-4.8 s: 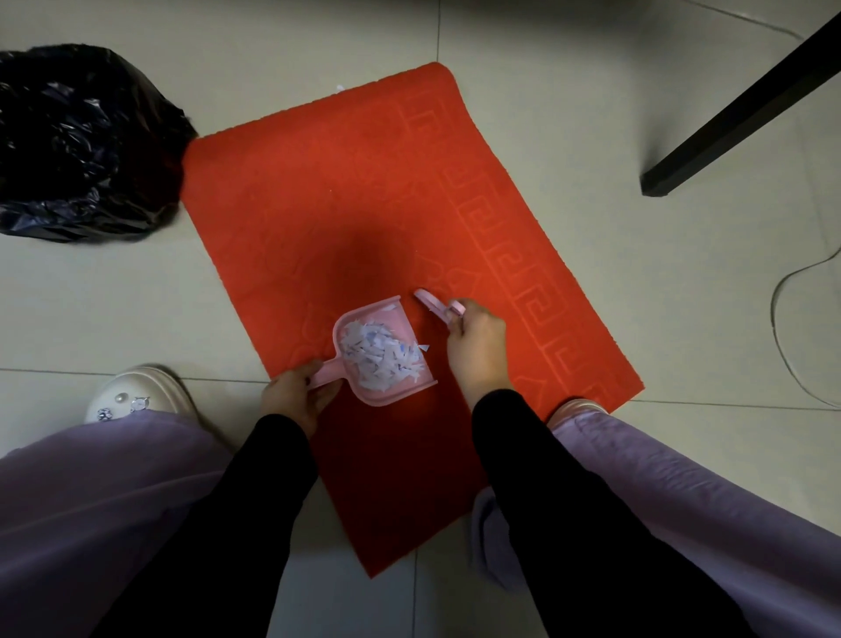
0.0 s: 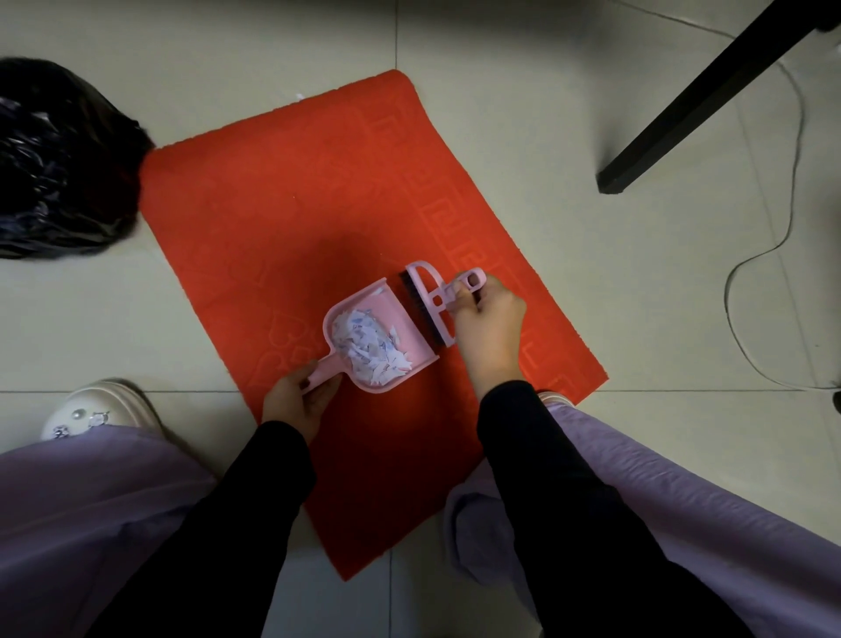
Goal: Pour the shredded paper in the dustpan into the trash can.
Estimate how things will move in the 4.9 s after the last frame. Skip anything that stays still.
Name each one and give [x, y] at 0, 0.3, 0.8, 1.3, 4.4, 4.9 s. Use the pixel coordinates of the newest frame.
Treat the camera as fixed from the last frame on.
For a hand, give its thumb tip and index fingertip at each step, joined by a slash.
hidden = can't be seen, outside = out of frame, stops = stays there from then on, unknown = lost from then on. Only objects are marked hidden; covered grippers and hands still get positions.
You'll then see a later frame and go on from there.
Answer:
pink dustpan: [374, 339] [338, 339] [320, 336] [281, 294] hidden hidden
small pink hand brush: [434, 301] [429, 293] [405, 293] [381, 259] [421, 336] [423, 326]
shredded paper: [369, 347] [334, 349] [315, 345] [278, 303] hidden hidden
left hand: [317, 367]/[320, 361] [280, 372]/[284, 359] [258, 370]/[259, 364] [223, 337]/[219, 334] unknown
right hand: [463, 285]/[452, 292] [460, 278]/[448, 283] [433, 273]/[424, 281] [406, 262]/[395, 251] [444, 335]/[429, 332] [450, 320]/[437, 323]

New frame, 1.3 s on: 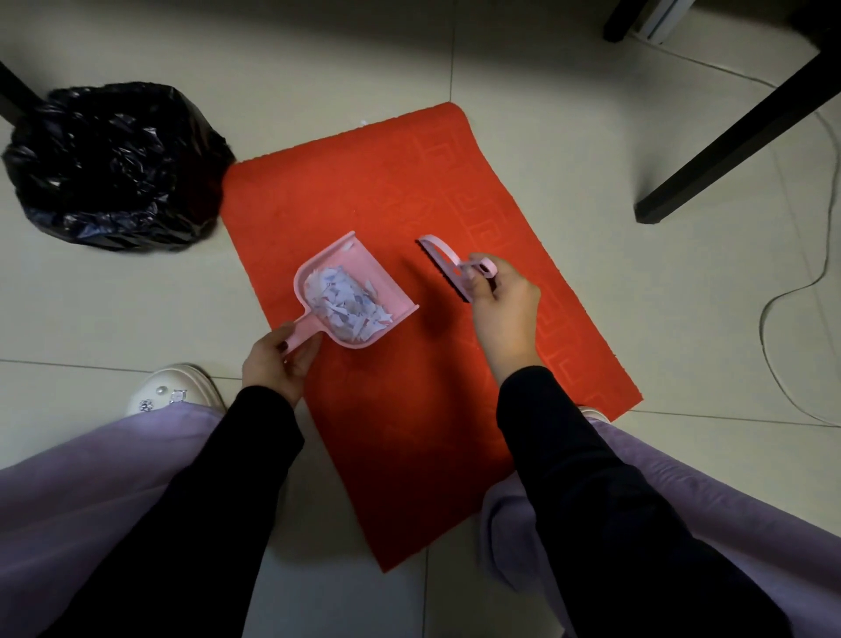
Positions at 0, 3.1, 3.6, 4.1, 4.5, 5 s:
pink dustpan: [350, 295] hidden hidden [437, 313] [414, 299] [377, 279]
small pink hand brush: [449, 267] [472, 342] [478, 332] [511, 286] [506, 263] [463, 224]
shredded paper: [346, 303] hidden hidden [429, 319] [407, 307] [375, 288]
right hand: [472, 271]/[462, 261] [495, 342]/[480, 339] [503, 327]/[490, 329] [548, 278]/[534, 276] [544, 250]/[529, 244] [510, 219]/[497, 201]

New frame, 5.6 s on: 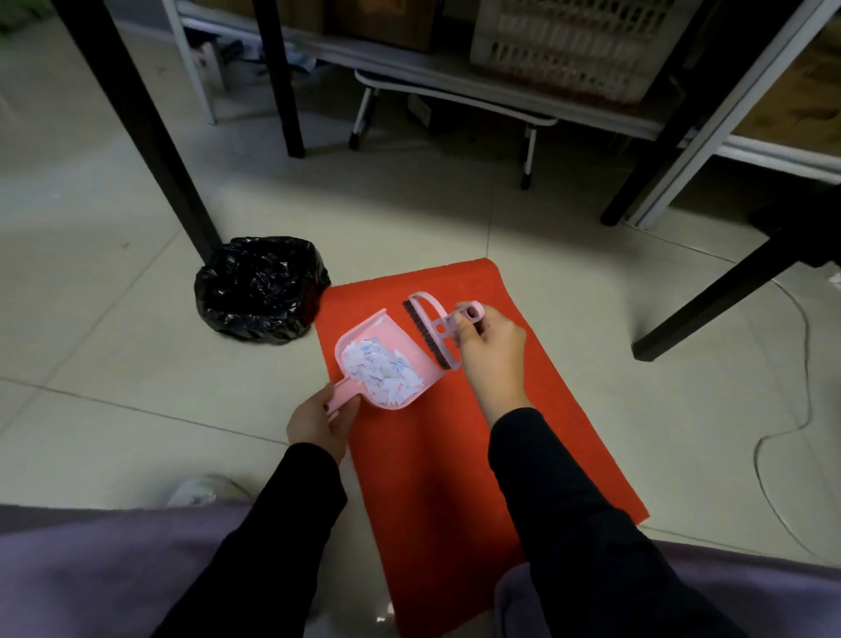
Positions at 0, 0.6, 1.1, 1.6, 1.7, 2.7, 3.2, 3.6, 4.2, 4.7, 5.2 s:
pink dustpan: [382, 362] [287, 304] [225, 263] [214, 249] [214, 251] [217, 254] [216, 252] [220, 232] [246, 212] [247, 217] [218, 246]
small pink hand brush: [435, 328] [328, 265] [269, 219] [240, 232] [237, 236] [258, 248] [256, 248] [278, 241] [294, 243] [295, 243] [286, 238]
shredded paper: [380, 370] [293, 318] [235, 281] [226, 267] [231, 268] [272, 274] stops
left hand: [350, 400]/[338, 390] [252, 331]/[247, 331] [181, 287]/[183, 288] [181, 253]/[180, 255] [182, 251]/[181, 254] [181, 255]/[180, 256] [180, 254]/[178, 255] [202, 230]/[203, 233] [236, 229]/[234, 233] [236, 238]/[235, 243] [182, 258]/[183, 259]
right hand: [461, 315]/[452, 308] [349, 248]/[344, 246] [288, 207]/[277, 202] [274, 204]/[270, 209] [265, 206]/[264, 212] [287, 227]/[282, 228] [285, 229]/[281, 230] [297, 230]/[289, 226] [312, 240]/[309, 236] [311, 243]/[308, 240] [297, 235]/[292, 228]

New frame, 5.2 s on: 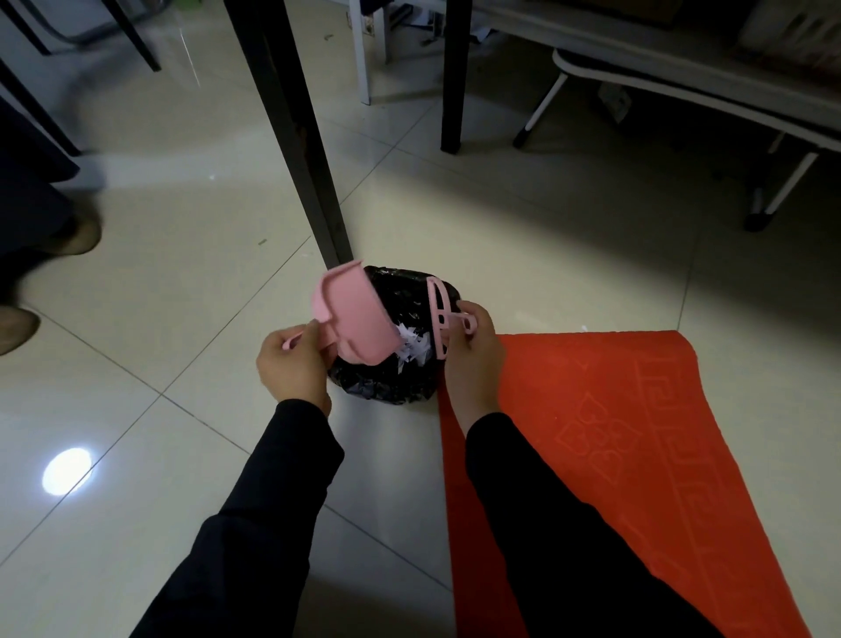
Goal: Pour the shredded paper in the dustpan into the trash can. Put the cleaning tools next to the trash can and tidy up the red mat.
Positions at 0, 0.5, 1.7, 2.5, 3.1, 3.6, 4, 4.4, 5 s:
pink dustpan: [355, 316] [358, 326] [374, 318] [360, 336] [295, 371] [289, 432] [315, 425] [322, 424] [323, 427]
small pink hand brush: [440, 317] [425, 297] [376, 316] [360, 336] [295, 369] [290, 428] [316, 421] [322, 421] [325, 426]
left hand: [311, 326]/[311, 333] [326, 363]/[324, 355] [338, 350]/[359, 343] [312, 377]/[325, 365] [298, 449]/[295, 412] [341, 487]/[325, 456] [356, 477]/[335, 454] [357, 483]/[357, 463] [404, 435]/[392, 416]
right hand: [457, 317]/[450, 304] [428, 307]/[425, 295] [328, 369]/[344, 335] [355, 369]/[360, 354] [316, 404]/[341, 380] [329, 454]/[310, 431] [358, 464]/[334, 433] [366, 465]/[354, 438] [413, 476]/[423, 452]

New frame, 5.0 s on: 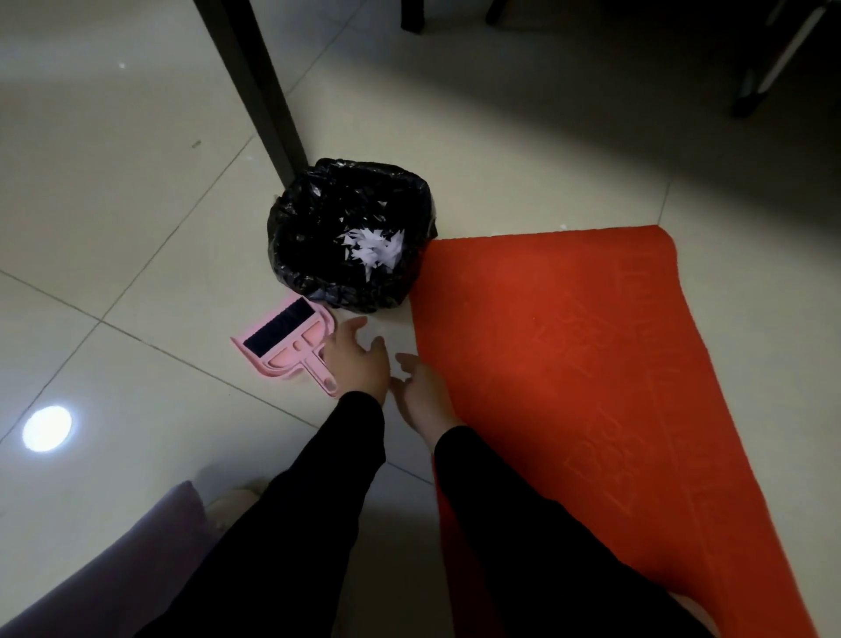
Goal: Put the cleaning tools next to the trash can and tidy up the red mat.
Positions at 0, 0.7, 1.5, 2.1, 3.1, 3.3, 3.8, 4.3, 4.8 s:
red mat: [585, 414] [585, 414] [585, 414] [629, 412] [587, 385] [584, 383] [581, 381] stops
left hand: [374, 338]/[360, 320] [484, 377]/[487, 350] [501, 432]/[491, 406] [515, 429]/[507, 397] [505, 435]/[485, 401] [502, 436]/[482, 406] [502, 426]/[478, 416] [496, 417]/[481, 409] [452, 365]/[445, 369]
right hand: [387, 378]/[396, 356] [482, 427]/[511, 398] [518, 460]/[553, 439] [565, 459]/[606, 430] [546, 453]/[579, 416] [547, 453]/[578, 415] [547, 454]/[580, 414] [548, 450]/[583, 415] [524, 416]/[555, 394]

